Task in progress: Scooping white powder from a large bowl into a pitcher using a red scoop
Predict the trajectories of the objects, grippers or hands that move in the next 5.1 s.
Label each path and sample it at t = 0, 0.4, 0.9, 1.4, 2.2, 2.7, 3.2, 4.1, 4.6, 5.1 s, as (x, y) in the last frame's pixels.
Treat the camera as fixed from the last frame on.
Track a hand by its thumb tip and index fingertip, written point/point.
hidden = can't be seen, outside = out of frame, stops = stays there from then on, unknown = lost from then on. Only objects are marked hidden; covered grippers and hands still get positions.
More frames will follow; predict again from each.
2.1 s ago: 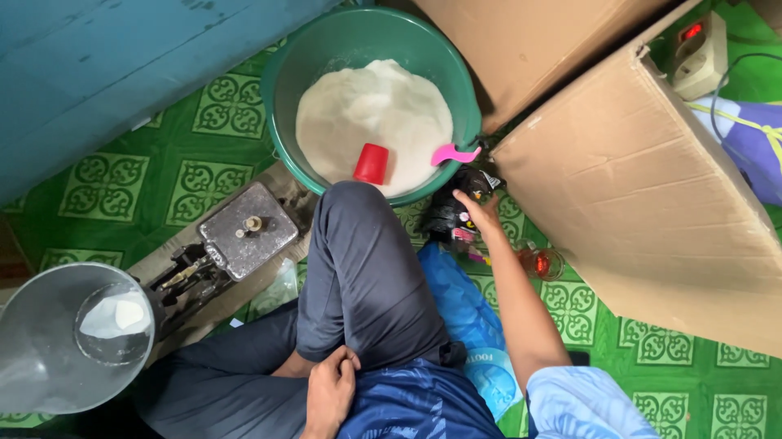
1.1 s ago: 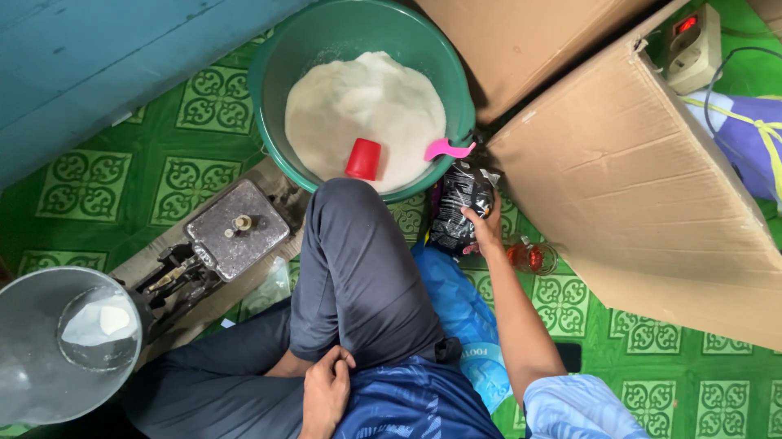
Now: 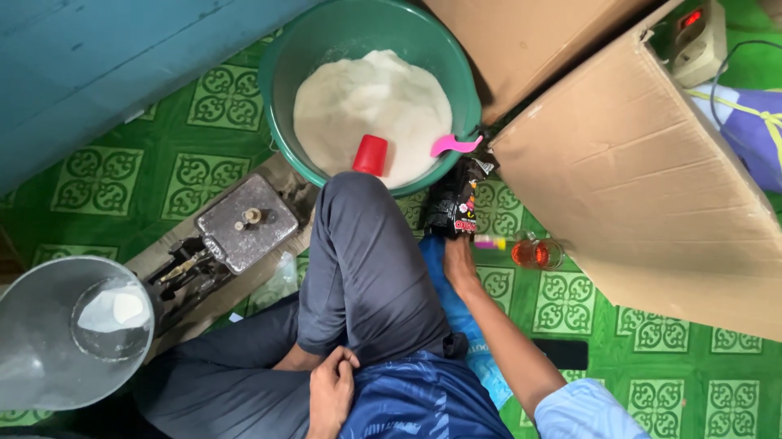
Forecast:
red plastic scoop cup: (370, 155) (370, 155) (370, 155) (370, 155) (370, 155) (370, 155) (370, 155) (366, 151) (369, 124) (331, 115)
left hand: (344, 365)/(355, 369) (345, 365)/(356, 369) (344, 364)/(355, 368) (345, 364)/(356, 368) (329, 347)/(341, 348) (320, 308)/(306, 298) stops
right hand: (456, 252)/(447, 228) (451, 240)/(453, 219) (452, 241)/(452, 225) (447, 247)/(446, 228) (476, 311)/(471, 313) unknown

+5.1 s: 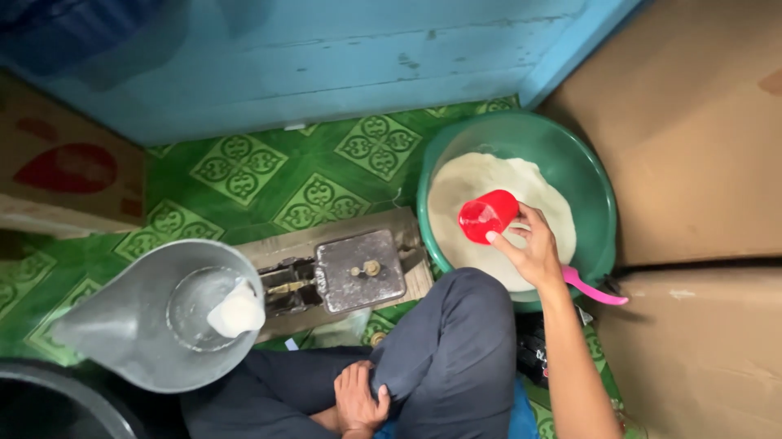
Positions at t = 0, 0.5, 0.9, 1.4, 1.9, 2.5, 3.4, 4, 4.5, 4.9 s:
red plastic scoop cup: (487, 216) (383, 249) (259, 286) (200, 309) (194, 311) (195, 309) (195, 312) (195, 315) (215, 298) (328, 264)
left hand: (387, 387)/(374, 367) (384, 386)/(370, 368) (374, 387)/(366, 374) (365, 388)/(360, 379) stops
right hand: (492, 237)/(509, 204) (390, 268)/(398, 224) (268, 326)/(269, 250) (219, 350)/(202, 278) (212, 350)/(197, 277) (215, 348)/(197, 277) (214, 351)/(196, 281) (216, 352)/(191, 284) (220, 339)/(227, 265) (334, 288)/(348, 231)

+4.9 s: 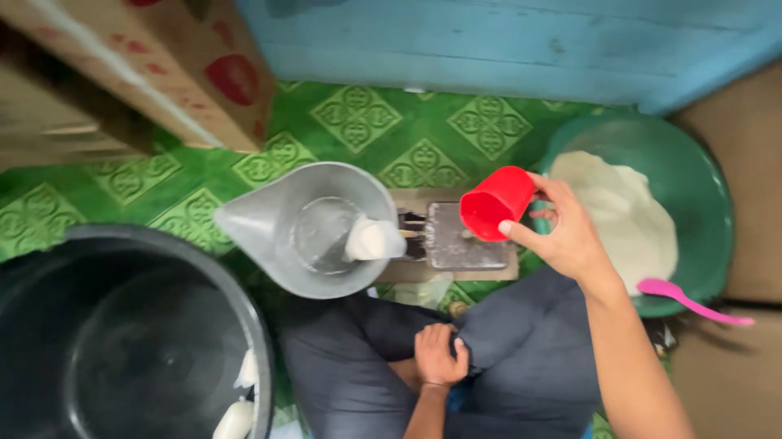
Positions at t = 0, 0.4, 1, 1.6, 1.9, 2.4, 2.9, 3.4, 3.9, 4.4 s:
red plastic scoop cup: (496, 204) (652, 213) (615, 221) (596, 219) (621, 227) (635, 207) (594, 194) (444, 207) (396, 220) (392, 219)
left hand: (461, 342)/(455, 335) (466, 345)/(459, 333) (477, 342)/(466, 327) (482, 340)/(469, 325) (476, 343)/(464, 326) (468, 345)/(460, 329) (470, 347)/(462, 331) (467, 345)/(459, 334) stops
right hand: (504, 225)/(522, 177) (640, 232)/(683, 202) (598, 238)/(632, 222) (594, 230)/(603, 217) (623, 241)/(639, 230) (640, 227)/(657, 206) (595, 219)/(617, 184) (444, 248)/(473, 185) (398, 257)/(423, 194) (392, 256)/(417, 195)

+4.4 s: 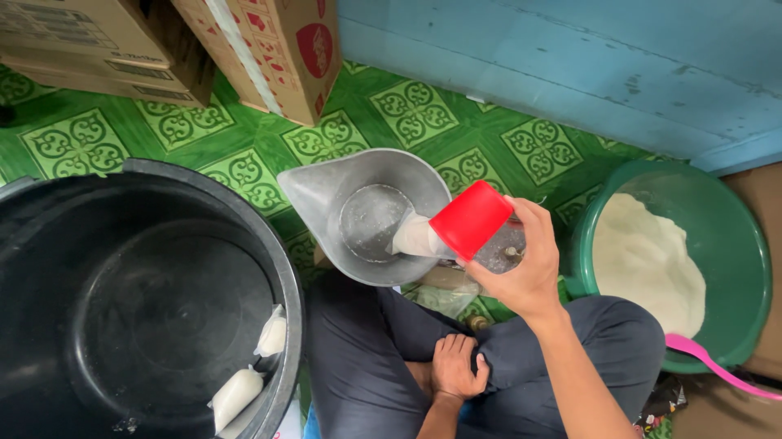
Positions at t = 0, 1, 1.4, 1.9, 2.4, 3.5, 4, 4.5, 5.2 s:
red plastic scoop cup: (472, 219) (706, 271) (628, 270) (620, 268) (664, 281) (603, 228) (492, 222) (480, 221) (480, 221)
right hand: (461, 256)/(507, 201) (687, 281)/(733, 281) (609, 282)/(644, 272) (607, 280)/(621, 274) (664, 293)/(677, 289) (607, 258)/(630, 223) (481, 260)/(526, 205) (478, 256)/(518, 203) (470, 257)/(515, 203)

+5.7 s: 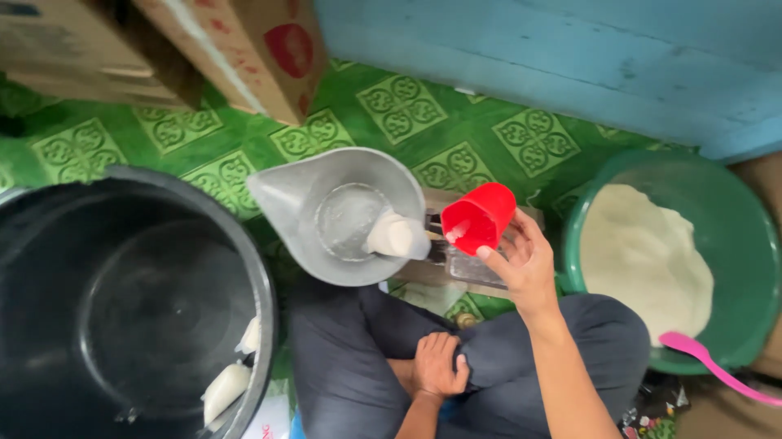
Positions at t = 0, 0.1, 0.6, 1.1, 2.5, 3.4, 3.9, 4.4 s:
red plastic scoop cup: (478, 218) (520, 219) (692, 268) (629, 245) (641, 239) (422, 216) (413, 217) (411, 218)
left hand: (465, 359)/(459, 345) (466, 359)/(461, 344) (468, 361)/(463, 340) (480, 352)/(467, 341) (471, 363)/(466, 342) (467, 359)/(462, 344) stops
right hand: (482, 249)/(504, 207) (525, 251)/(547, 211) (650, 278)/(710, 274) (599, 252)/(632, 242) (634, 265)/(656, 237) (431, 254)/(460, 192) (425, 254)/(452, 194) (425, 255)/(453, 194)

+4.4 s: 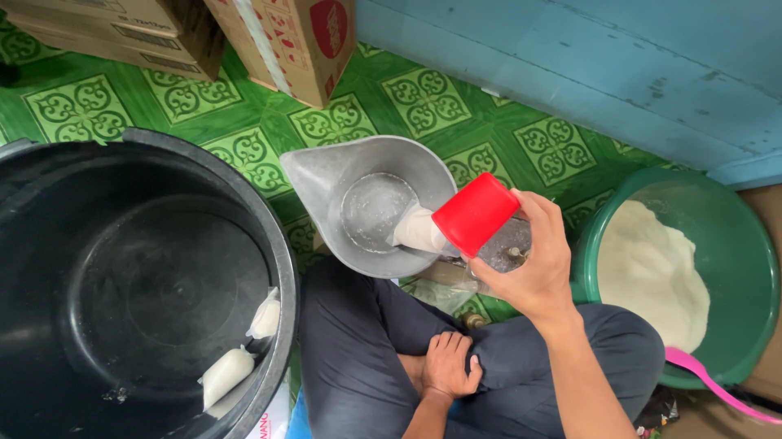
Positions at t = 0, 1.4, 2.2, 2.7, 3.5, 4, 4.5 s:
red plastic scoop cup: (475, 213) (666, 282) (610, 272) stops
right hand: (472, 253)/(515, 193) (629, 295)/(676, 282) (647, 282)/(674, 262) (460, 240)/(492, 261) (446, 230)/(464, 251) (459, 236)/(471, 235) (466, 215)/(459, 213)

